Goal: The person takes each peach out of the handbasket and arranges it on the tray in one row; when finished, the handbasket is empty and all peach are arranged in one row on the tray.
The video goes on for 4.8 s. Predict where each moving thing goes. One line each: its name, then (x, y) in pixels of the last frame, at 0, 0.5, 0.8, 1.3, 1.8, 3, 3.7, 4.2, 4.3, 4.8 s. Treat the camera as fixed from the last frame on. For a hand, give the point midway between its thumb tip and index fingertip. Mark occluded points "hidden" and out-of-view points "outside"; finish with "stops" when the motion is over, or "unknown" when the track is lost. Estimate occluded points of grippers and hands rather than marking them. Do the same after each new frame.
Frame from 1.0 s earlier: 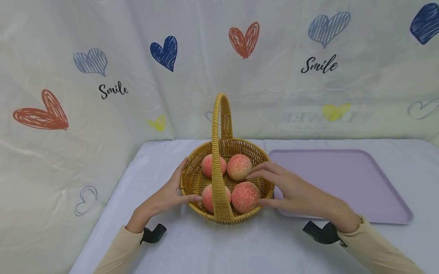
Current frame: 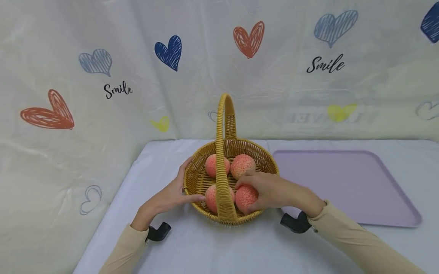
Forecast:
pink peach: (248, 198) (252, 189) (277, 167) (302, 173) (295, 175) (291, 170) stops
right hand: (246, 203) (252, 190) (277, 169) (301, 173) (296, 175) (291, 169) (224, 201) (213, 205) stops

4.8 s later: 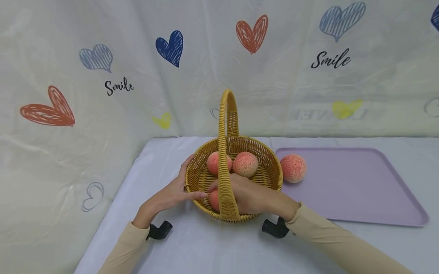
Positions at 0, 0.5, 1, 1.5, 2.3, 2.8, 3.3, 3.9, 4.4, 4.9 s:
pink peach: (223, 198) (238, 187) (300, 164) (338, 169) (322, 169) stops
pink and yellow peach: (245, 164) (245, 164) (245, 164) (245, 164) (245, 164) (245, 164) (245, 164) (245, 165) (244, 167) (245, 182)
right hand: (216, 205) (239, 189) (300, 169) (339, 171) (324, 173) (323, 172) (314, 160) (250, 164) (245, 170) (243, 184)

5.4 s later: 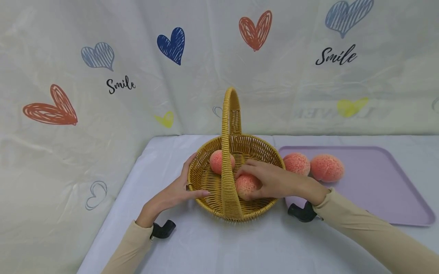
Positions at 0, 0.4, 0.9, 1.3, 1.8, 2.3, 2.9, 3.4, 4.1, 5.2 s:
pink and yellow peach: (248, 186) (249, 187) (249, 182) (290, 160) (369, 162) (374, 170) (363, 171) stops
right hand: (245, 190) (247, 192) (249, 187) (289, 166) (368, 165) (374, 172) (366, 175) (363, 173) (364, 174) (246, 157)

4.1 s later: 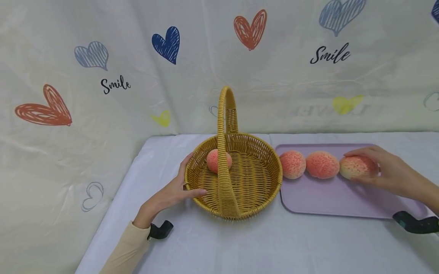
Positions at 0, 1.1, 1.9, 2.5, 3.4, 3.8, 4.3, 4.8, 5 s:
pink peach: (219, 161) (219, 161) (222, 166) (230, 180) (277, 163) (355, 155) (403, 162) (395, 169) (395, 169)
right hand: (358, 171) (243, 156) (223, 176) (234, 188) (275, 171) (352, 157) (398, 162) (393, 167) (390, 170)

